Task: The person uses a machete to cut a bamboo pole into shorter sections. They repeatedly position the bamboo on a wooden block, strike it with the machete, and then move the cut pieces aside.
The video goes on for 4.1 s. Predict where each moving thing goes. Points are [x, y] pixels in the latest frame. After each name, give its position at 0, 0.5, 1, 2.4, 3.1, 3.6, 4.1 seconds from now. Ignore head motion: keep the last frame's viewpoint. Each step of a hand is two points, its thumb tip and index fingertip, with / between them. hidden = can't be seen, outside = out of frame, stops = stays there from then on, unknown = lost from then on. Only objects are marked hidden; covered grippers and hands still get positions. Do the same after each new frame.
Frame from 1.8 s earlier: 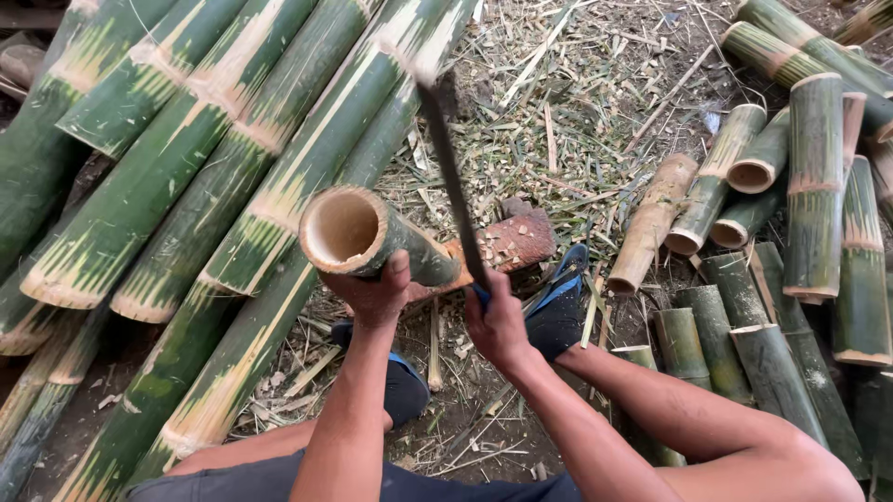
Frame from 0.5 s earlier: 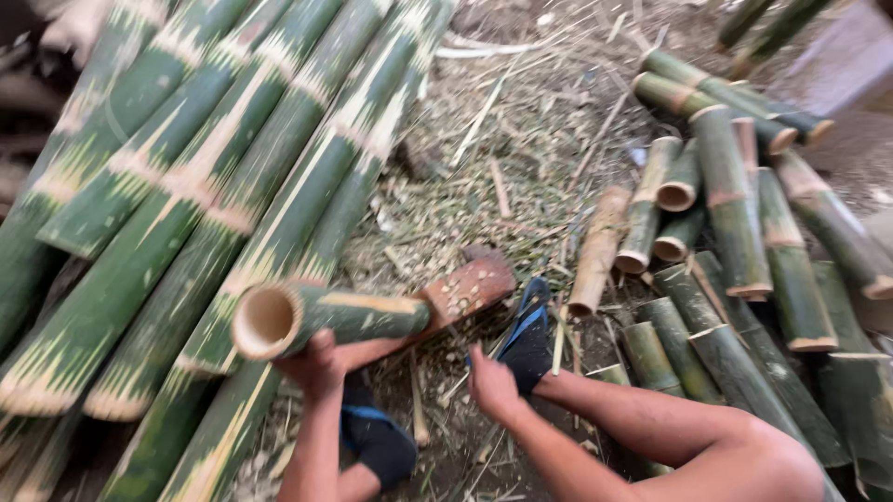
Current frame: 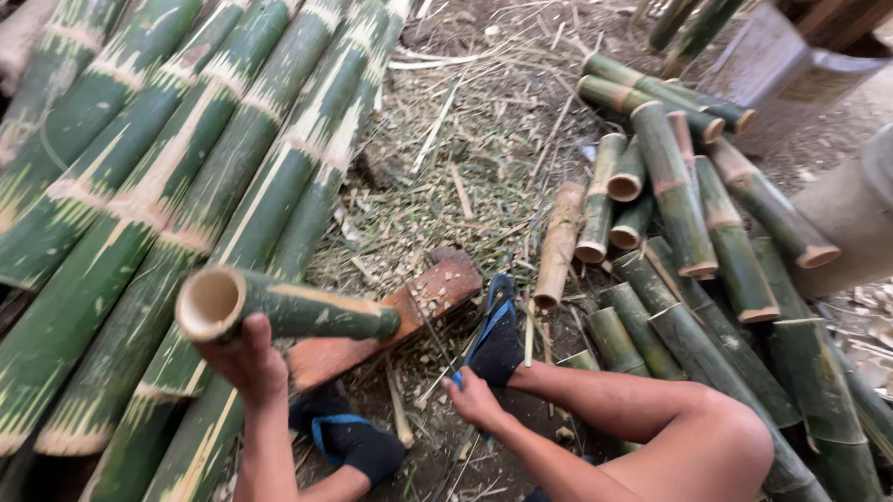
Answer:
short hollow green bamboo section: [293, 311] [249, 322] [268, 328] [247, 314] [237, 318] [248, 309] [250, 320]
machete with blue handle: [435, 339] [387, 331] [389, 327] [302, 330] [380, 316] [387, 312] [394, 315]
left hand: [260, 320]/[188, 292] [210, 334]/[115, 305] [237, 319]/[171, 314] [216, 337]/[144, 291] [203, 329]/[140, 295] [204, 328]/[152, 292] [191, 348]/[140, 304]
right hand: [447, 379]/[459, 381] [416, 369]/[423, 386] [407, 359]/[414, 383] [372, 387]/[382, 390] [392, 347]/[402, 371] [413, 354]/[425, 377] [407, 347]/[412, 377]

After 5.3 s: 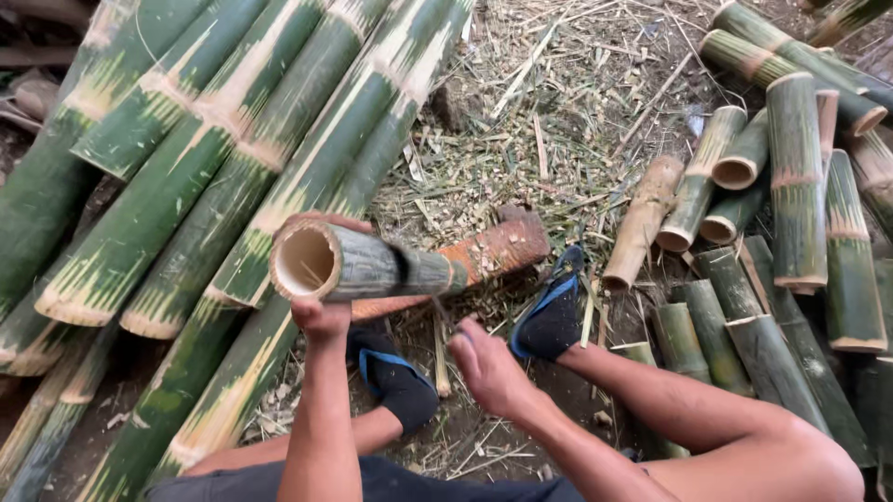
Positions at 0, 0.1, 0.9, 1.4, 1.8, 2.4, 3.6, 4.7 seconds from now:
short hollow green bamboo section: [371, 266] [371, 269] [357, 266] [348, 271] [346, 266] [360, 267] [350, 265] [365, 266]
machete with blue handle: [416, 279] [408, 274] [430, 265] [393, 265] [399, 266] [408, 291] [402, 266] [446, 294]
left hand: [300, 305]/[317, 217] [296, 308]/[319, 220] [337, 289]/[276, 218] [314, 296]/[263, 235] [328, 281]/[258, 230] [353, 276]/[278, 238] [351, 278]/[282, 224] [365, 263]/[292, 233]
right hand: [462, 348]/[469, 367] [465, 342]/[470, 361] [461, 336]/[464, 352] [439, 332]/[448, 340] [450, 340]/[456, 346] [438, 340]/[442, 349] [450, 340]/[453, 345] [466, 330]/[469, 349]

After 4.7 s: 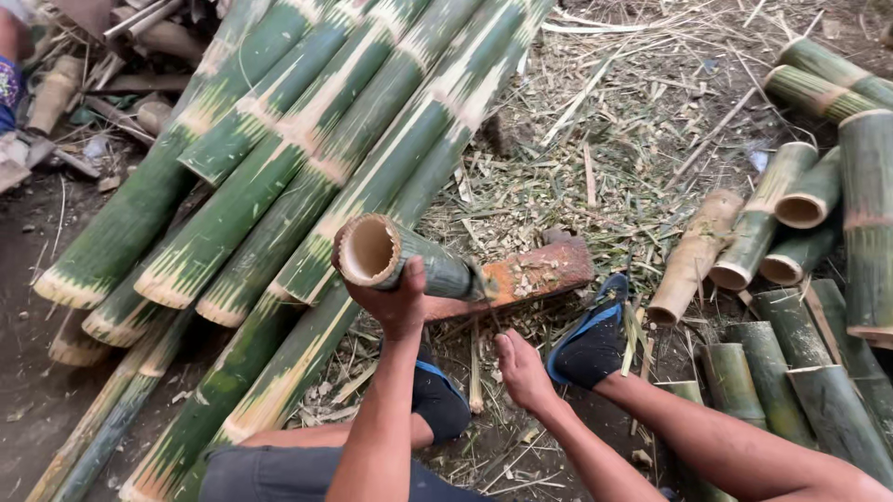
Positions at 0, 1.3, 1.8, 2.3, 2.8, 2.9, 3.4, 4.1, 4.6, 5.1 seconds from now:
short hollow green bamboo section: [413, 265] [398, 257] [407, 258] [400, 262] [390, 270] [393, 267] [409, 275] [407, 252] [411, 247] [416, 256]
machete with blue handle: [487, 300] [509, 296] [468, 297] [445, 294] [497, 293] [480, 299] [494, 301] [487, 293] [487, 286] [506, 292]
left hand: [413, 262]/[349, 231] [377, 252]/[315, 237] [392, 259]/[327, 225] [383, 274]/[337, 219] [362, 259]/[319, 247] [380, 274]/[339, 241] [395, 277]/[359, 238] [384, 262]/[356, 216] [395, 270]/[376, 200] [382, 257]/[355, 219]
right hand: [505, 336]/[507, 357] [524, 343]/[526, 369] [479, 334]/[484, 352] [487, 349]/[490, 362] [511, 332]/[512, 356] [493, 331]/[493, 350] [511, 325]/[511, 350] [502, 324]/[503, 342] [498, 321]/[499, 341] [509, 331]/[503, 339]

